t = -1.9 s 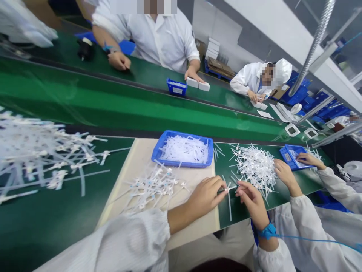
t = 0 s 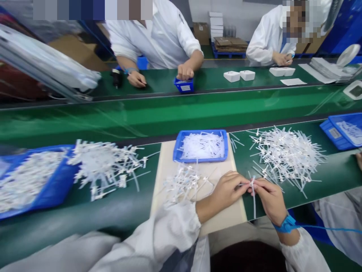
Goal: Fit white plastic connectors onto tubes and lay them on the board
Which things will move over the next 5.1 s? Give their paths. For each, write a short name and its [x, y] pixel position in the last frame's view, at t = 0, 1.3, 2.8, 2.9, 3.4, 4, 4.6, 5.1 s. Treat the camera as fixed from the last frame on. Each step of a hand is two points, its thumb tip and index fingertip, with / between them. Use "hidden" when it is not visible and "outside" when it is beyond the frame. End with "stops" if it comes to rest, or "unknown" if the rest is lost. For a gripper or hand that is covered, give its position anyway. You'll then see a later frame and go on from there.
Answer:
white plastic connector with tubes: hidden hidden hidden hidden hidden [271, 177] [262, 186] [256, 181]
left hand: [250, 185]/[249, 188] [203, 180]/[204, 171] [140, 122]/[141, 123] [135, 125]/[136, 125] [206, 232]/[213, 232] [258, 207]/[269, 198] [261, 185]/[261, 184] [256, 183]/[248, 179]
right hand: [252, 186]/[249, 186] [253, 187]/[246, 185] outside [214, 252]/[213, 255] [206, 198]/[204, 195] [269, 173]/[266, 173] [291, 184]/[290, 186] [274, 184]/[268, 178]

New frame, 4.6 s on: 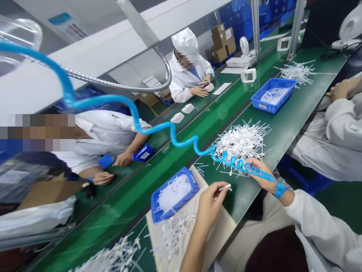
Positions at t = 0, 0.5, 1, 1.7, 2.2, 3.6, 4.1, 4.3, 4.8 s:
white plastic connector with tubes: [228, 187] [222, 187] [217, 186] [221, 188] [223, 190] [218, 186] [222, 187] [222, 186] [225, 190]
short translucent tube: hidden hidden [223, 186] [228, 184] [229, 185] [223, 181] [223, 172] [222, 172] [224, 186]
left hand: [226, 187]/[228, 186] [218, 191]/[218, 189] [215, 189]/[215, 188] [218, 191]/[220, 191] [219, 193]/[221, 195] [216, 188]/[217, 187] [218, 193]/[223, 191] [216, 192]/[221, 187] [224, 193]/[225, 189]
right hand: [244, 170]/[248, 170] [231, 180]/[226, 179] [226, 184]/[221, 177] [226, 184]/[224, 184] [224, 191]/[222, 188] [228, 174]/[226, 178] [230, 172]/[228, 173] [228, 174]/[228, 168] [224, 182]/[226, 179]

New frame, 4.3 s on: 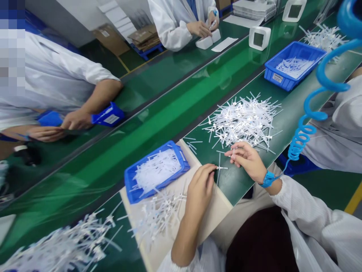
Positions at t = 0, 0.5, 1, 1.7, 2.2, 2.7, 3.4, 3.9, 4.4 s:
short translucent tube: [222, 153] [225, 169] hidden hidden hidden hidden hidden hidden hidden
left hand: [212, 174]/[218, 169] [221, 175]/[222, 171] stops
right hand: [230, 155]/[230, 149] [225, 165]/[227, 161] [225, 169]/[226, 167] [225, 169]/[226, 168] [225, 169]/[227, 169] [224, 170]/[226, 173] [220, 172]/[219, 175] [217, 173]/[214, 178] [220, 172]/[218, 176]

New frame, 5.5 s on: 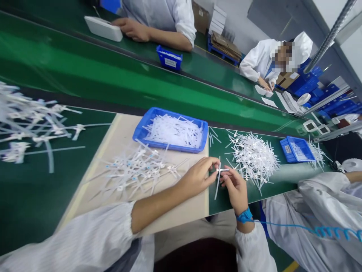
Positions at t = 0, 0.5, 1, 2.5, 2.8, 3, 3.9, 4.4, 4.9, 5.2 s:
white plastic connector with tubes: [219, 170] [221, 176] [221, 175] [225, 175] [228, 170] [219, 167] hidden hidden hidden hidden
white plastic connector with tubes: hidden hidden hidden hidden hidden hidden hidden hidden [227, 180] [233, 173]
left hand: [215, 172]/[219, 168] [217, 176]/[217, 177] [218, 177]/[219, 178] [223, 175]/[224, 176] [225, 170]/[225, 172] [214, 166]/[216, 168] [167, 196]/[169, 194] [172, 194]/[169, 195] [226, 183]/[223, 185] [228, 177]/[232, 172]
right hand: [226, 176]/[224, 168] [223, 179]/[222, 178] [224, 180]/[222, 178] [230, 177]/[232, 165] [235, 175]/[235, 166] [235, 175]/[235, 168] [232, 176]/[229, 170] [227, 180]/[223, 175] [232, 181]/[225, 184] [248, 186]/[241, 186]

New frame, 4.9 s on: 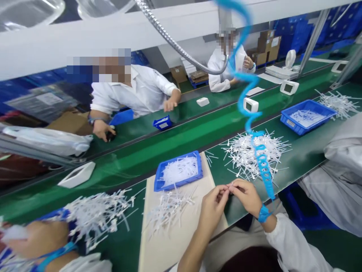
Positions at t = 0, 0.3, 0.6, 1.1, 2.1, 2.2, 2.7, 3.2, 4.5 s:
white plastic connector with tubes: [228, 187] [238, 177] [233, 183] [228, 190] stops
left hand: [227, 190]/[229, 192] [234, 182]/[237, 176] [232, 183]/[235, 181] [227, 192]/[230, 190] [228, 192]/[227, 189] [228, 192]/[227, 188] [229, 192]/[227, 189] [229, 191]/[227, 187] [228, 189]/[226, 189]
right hand: [230, 187]/[227, 191] [245, 185]/[244, 186] [249, 185]/[249, 186] [232, 188]/[230, 189] [232, 188]/[232, 191] [231, 188]/[232, 191] [230, 188]/[231, 191] [231, 189]/[230, 187] [229, 188]/[226, 187]

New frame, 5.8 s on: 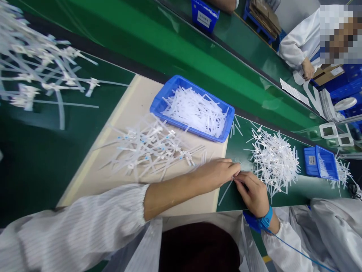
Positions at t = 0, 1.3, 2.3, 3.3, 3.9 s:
white plastic connector with tubes: [233, 178] [236, 184] [250, 180] stops
left hand: [230, 176]/[230, 177] [232, 177]/[235, 175] [236, 233]/[255, 218] [235, 230]/[251, 218] [236, 189]/[254, 176]
right hand: [238, 181]/[231, 179] [235, 179]/[233, 182] [242, 195]/[236, 195] [241, 197]/[239, 190] [256, 195]/[258, 186]

